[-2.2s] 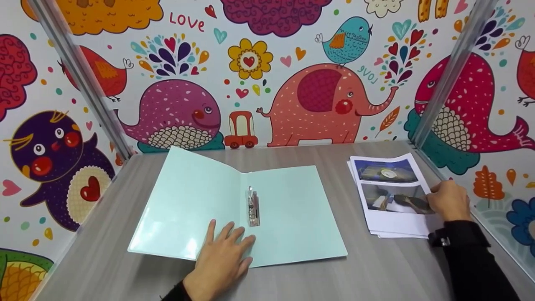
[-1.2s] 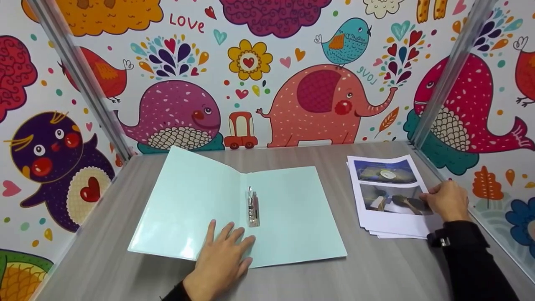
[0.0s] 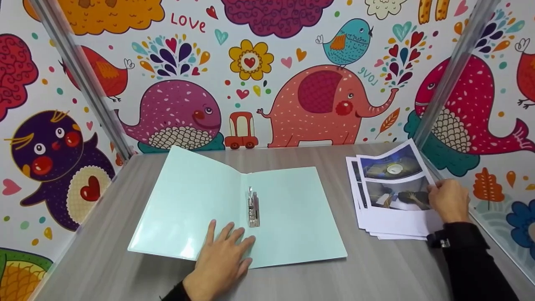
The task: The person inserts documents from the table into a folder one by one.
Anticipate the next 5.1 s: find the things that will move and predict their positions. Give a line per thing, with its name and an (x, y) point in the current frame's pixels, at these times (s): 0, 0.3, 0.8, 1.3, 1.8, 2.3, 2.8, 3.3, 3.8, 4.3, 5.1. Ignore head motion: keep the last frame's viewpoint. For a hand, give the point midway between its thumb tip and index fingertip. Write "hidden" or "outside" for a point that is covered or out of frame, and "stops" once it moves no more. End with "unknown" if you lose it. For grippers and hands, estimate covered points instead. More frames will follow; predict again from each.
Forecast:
printed sheet with blue photo of a white dish: (398, 185) (394, 179) (380, 174) (351, 177) (328, 190) (310, 198) (300, 203) (294, 206) (291, 209) stops
right hand: (432, 193) (430, 190) (413, 185) (382, 186) (358, 195) (342, 203) (331, 206) (323, 213) stops

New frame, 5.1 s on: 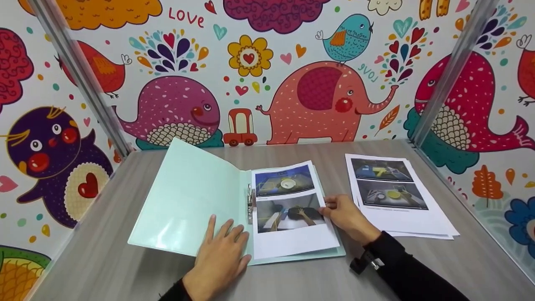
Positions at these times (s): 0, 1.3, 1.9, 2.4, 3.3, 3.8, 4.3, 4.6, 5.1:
printed sheet with photos of blue and yellow items: (392, 189) (392, 189) (392, 189) (392, 189) (386, 186) (387, 184) (386, 180) (384, 177) (374, 170)
right hand: (320, 210) (333, 205) (374, 190) (401, 195) (411, 199) (420, 196) (424, 192) (424, 188) (415, 182)

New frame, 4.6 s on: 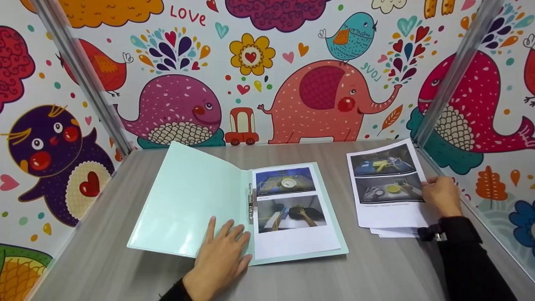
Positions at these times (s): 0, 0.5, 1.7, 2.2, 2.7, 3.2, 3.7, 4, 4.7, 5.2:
printed sheet with photos of blue and yellow items: (390, 181) (381, 173) (332, 181) (315, 192) (304, 198) (297, 201) (293, 203) stops
right hand: (427, 189) (418, 183) (365, 186) (346, 193) (334, 196) (326, 198) (322, 198) (321, 197) (320, 199) (323, 201)

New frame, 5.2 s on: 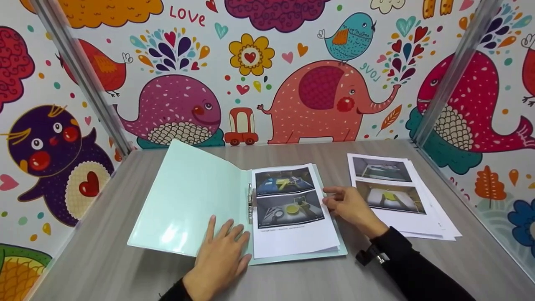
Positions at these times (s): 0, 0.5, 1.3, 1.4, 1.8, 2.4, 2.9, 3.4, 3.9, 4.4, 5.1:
right hand: (322, 200) (327, 201) (343, 193) (347, 191) (362, 186) (391, 190) (402, 193) (404, 199) (405, 197) (409, 197) (418, 193)

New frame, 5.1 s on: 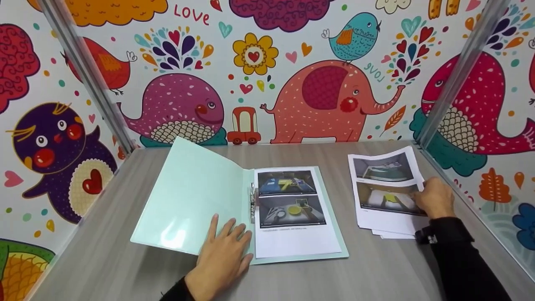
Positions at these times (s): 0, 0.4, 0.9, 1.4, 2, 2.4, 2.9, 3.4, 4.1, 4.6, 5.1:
printed sheet with green and tan photos: (390, 188) (392, 185) (393, 184) (386, 176) (374, 172) (359, 173) (341, 179) (326, 185) (309, 194) (299, 200) (294, 202)
right hand: (421, 195) (425, 194) (425, 195) (423, 186) (412, 182) (393, 182) (374, 185) (359, 190) (340, 197) (330, 200) (324, 202)

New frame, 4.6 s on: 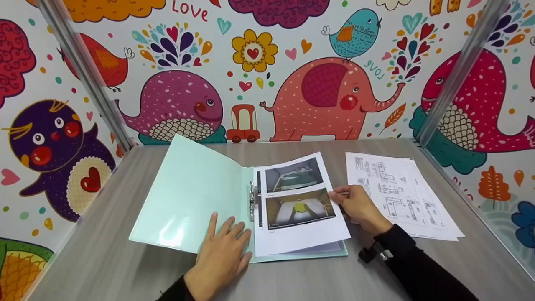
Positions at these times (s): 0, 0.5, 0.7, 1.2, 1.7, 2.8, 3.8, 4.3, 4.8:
right hand: (329, 198) (324, 200) (322, 200) (321, 200) (321, 200) (326, 202) (359, 189) (388, 188) (404, 197)

